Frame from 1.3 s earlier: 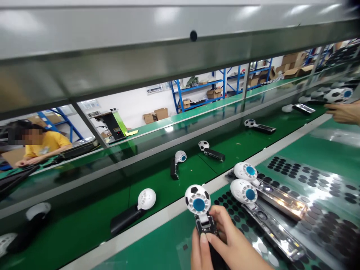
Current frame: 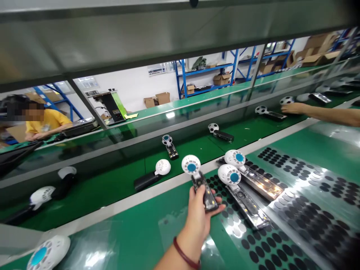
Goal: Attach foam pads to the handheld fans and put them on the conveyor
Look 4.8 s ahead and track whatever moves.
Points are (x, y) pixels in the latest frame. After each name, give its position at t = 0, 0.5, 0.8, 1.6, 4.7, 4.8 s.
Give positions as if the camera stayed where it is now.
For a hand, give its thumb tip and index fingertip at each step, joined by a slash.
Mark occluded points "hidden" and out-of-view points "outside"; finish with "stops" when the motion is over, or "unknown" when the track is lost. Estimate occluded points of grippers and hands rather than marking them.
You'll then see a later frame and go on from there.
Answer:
handheld fan with white head: (199, 182) (205, 187) (207, 188) (210, 188) (163, 166) (163, 166)
handheld fan with white head: (153, 176) (153, 176) (153, 176) (153, 176) (187, 202) (187, 203)
left hand: (200, 181)/(203, 185) (197, 189)/(202, 185) (199, 189)/(200, 185) (200, 192)/(202, 187) (185, 198)/(203, 206) (185, 198)/(201, 200)

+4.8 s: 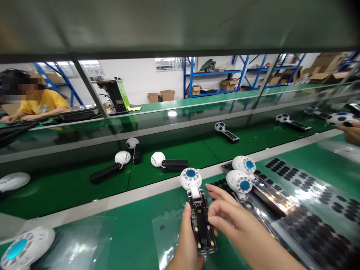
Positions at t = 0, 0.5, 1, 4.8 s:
handheld fan with white head: (198, 210) (198, 209) (198, 208) (133, 156)
handheld fan with white head: (112, 168) (112, 168) (112, 168) (205, 217)
left hand: (188, 201)/(204, 206) (189, 200)/(205, 200) (190, 201)/(203, 200) (190, 208)/(211, 220)
right hand: (212, 219)/(215, 229) (206, 207)/(205, 214) (204, 206)/(202, 214) (221, 238)/(222, 250)

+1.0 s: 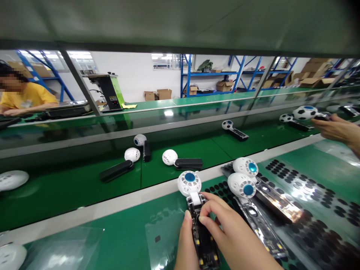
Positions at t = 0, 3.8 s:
handheld fan with white head: (198, 218) (125, 158)
handheld fan with white head: (121, 165) (207, 229)
left hand: (189, 208)/(202, 206) (189, 216)/(212, 229)
right hand: (205, 215)/(203, 223) (225, 253)/(226, 268)

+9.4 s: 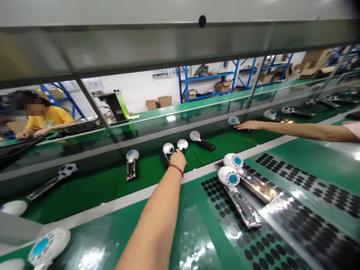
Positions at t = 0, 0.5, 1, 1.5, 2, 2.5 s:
handheld fan with white head: (181, 150) (194, 188) (198, 190) stops
left hand: (186, 150)/(183, 149) (187, 187)/(203, 194) (191, 190)/(209, 199) (193, 189)/(211, 198) (192, 190)/(210, 196) (193, 191)/(208, 197)

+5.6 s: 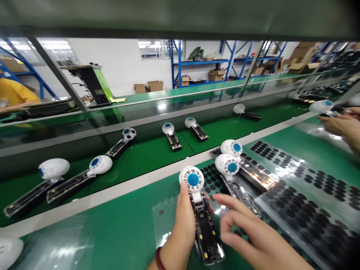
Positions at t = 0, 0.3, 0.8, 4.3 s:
handheld fan with white head: (201, 213) (201, 212) (202, 211) (207, 127)
handheld fan with soccer-pattern head: (121, 143) (121, 143) (121, 143) (211, 205)
left hand: (183, 181)/(207, 195) (184, 182)/(198, 183) (185, 181)/(199, 183) (201, 204)/(204, 199)
right hand: (218, 225)/(220, 233) (206, 209)/(207, 217) (209, 212)/(207, 219) (220, 205)/(220, 214)

